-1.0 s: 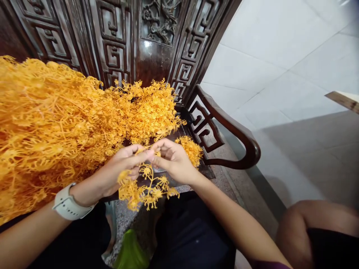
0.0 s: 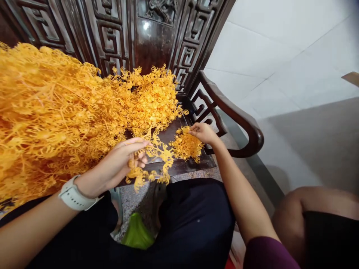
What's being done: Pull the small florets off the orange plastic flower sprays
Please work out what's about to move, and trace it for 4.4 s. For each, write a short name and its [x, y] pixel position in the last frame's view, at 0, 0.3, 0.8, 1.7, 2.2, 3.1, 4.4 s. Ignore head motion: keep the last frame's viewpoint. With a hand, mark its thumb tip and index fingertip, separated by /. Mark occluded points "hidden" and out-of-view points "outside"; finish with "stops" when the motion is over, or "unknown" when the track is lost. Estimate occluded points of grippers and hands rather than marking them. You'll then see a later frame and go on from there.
orange plastic flower spray: [151, 158] [151, 154] [151, 153] [130, 157] [130, 150] [148, 156] [149, 172]
small orange floret: hidden hidden hidden [142, 181] [179, 132] hidden hidden
left hand: [153, 143]/[146, 150] [151, 141]/[150, 141] [151, 136]/[155, 135] [126, 125]/[119, 127] [138, 125]/[132, 130] [155, 144]/[142, 152] [160, 150]/[157, 155]
right hand: [189, 132]/[191, 133] [187, 127]/[192, 134] [144, 145]/[157, 152] [140, 186]/[147, 190] [177, 136]/[175, 131] [156, 144]/[158, 146] [185, 139]/[187, 139]

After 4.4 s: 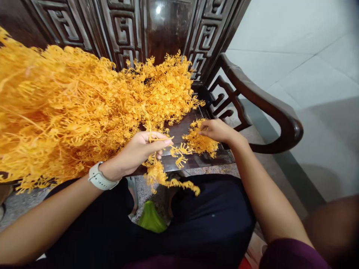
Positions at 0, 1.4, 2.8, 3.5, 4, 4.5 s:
orange plastic flower spray: [163, 163] [162, 141] [158, 139] [154, 146] [148, 143] [156, 142]
left hand: [173, 142]/[170, 147] [172, 138]/[167, 146] [166, 128]/[165, 134] [157, 131]/[156, 137] [155, 113]/[147, 123] [160, 117]/[157, 125]
right hand: [200, 131]/[202, 132] [178, 122]/[182, 137] [181, 122]/[181, 134] [163, 144]/[169, 153] [200, 129]/[205, 131] unknown

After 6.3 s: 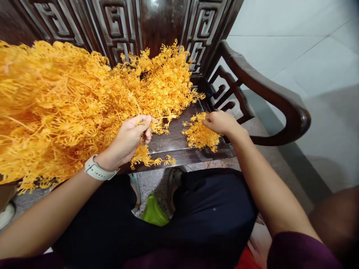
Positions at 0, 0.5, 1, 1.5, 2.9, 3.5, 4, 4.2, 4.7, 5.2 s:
orange plastic flower spray: [149, 140] [154, 142] [147, 136] [153, 137] [158, 137] [156, 148] [158, 152] [167, 156] [163, 147] [160, 153]
left hand: [153, 119]/[151, 126] [162, 127]/[160, 123] [141, 108]/[148, 113] [164, 129]/[161, 132] [147, 109]/[155, 99] [166, 129]/[159, 105] [173, 137]/[165, 137] [177, 140]/[166, 147] [169, 132]/[157, 142] [170, 143]/[155, 156]
right hand: [204, 122]/[208, 126] [166, 134]/[167, 130] [179, 111]/[184, 120] [177, 115]/[179, 122] [175, 126]/[174, 129] [166, 124]/[172, 126] [167, 126]/[172, 126] [164, 127]/[170, 130] [162, 120]/[174, 127] [214, 109]/[218, 112]

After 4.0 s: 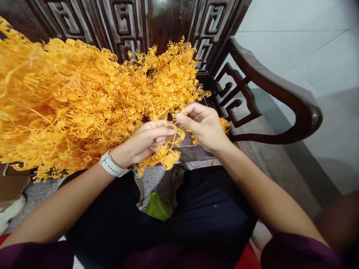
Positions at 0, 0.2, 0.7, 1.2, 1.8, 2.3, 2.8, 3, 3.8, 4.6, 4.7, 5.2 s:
orange plastic flower spray: [165, 146] [174, 149] [170, 142] [167, 147] [168, 144] [168, 139] [169, 147] [162, 147] [153, 144] [166, 146] [168, 147] [163, 151]
left hand: [180, 131]/[173, 132] [184, 134]/[173, 141] [176, 127]/[164, 137] [177, 138]/[162, 150] [171, 123]/[162, 132] [176, 126]/[173, 134] [184, 140]/[180, 145] [174, 126]/[172, 130] unknown
right hand: [175, 120]/[180, 121] [172, 121]/[178, 125] [171, 114]/[181, 122] [221, 107]/[225, 110] [214, 112]/[219, 118] [175, 122]/[180, 131] [200, 107]/[204, 111] [214, 112]/[217, 114] [171, 138]/[170, 136] [173, 127]/[169, 115] [174, 126]/[171, 120] [178, 116]/[177, 118]

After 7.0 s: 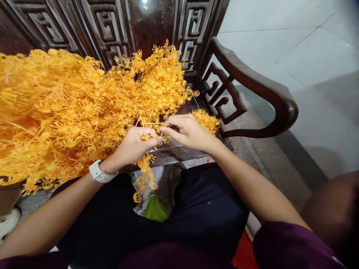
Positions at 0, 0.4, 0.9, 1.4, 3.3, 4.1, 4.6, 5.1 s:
orange plastic flower spray: [147, 153] [156, 158] [149, 157] [148, 156] [146, 145] [156, 129] [158, 133] [158, 133]
left hand: [160, 138]/[157, 145] [168, 153]/[160, 164] [160, 137]/[159, 143] [160, 135]/[160, 140] [157, 133]/[155, 140] [147, 103]/[145, 98] unknown
right hand: [160, 130]/[165, 136] [184, 101]/[185, 108] [205, 116]/[198, 113] [166, 124]/[169, 132] unknown

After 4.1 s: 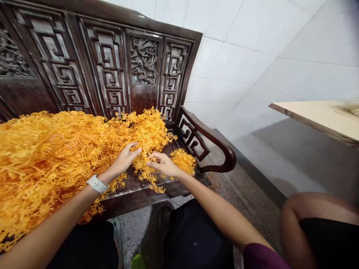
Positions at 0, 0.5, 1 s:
right hand: [147, 162]/[150, 162] [138, 164]/[148, 166] [175, 145]/[177, 144]

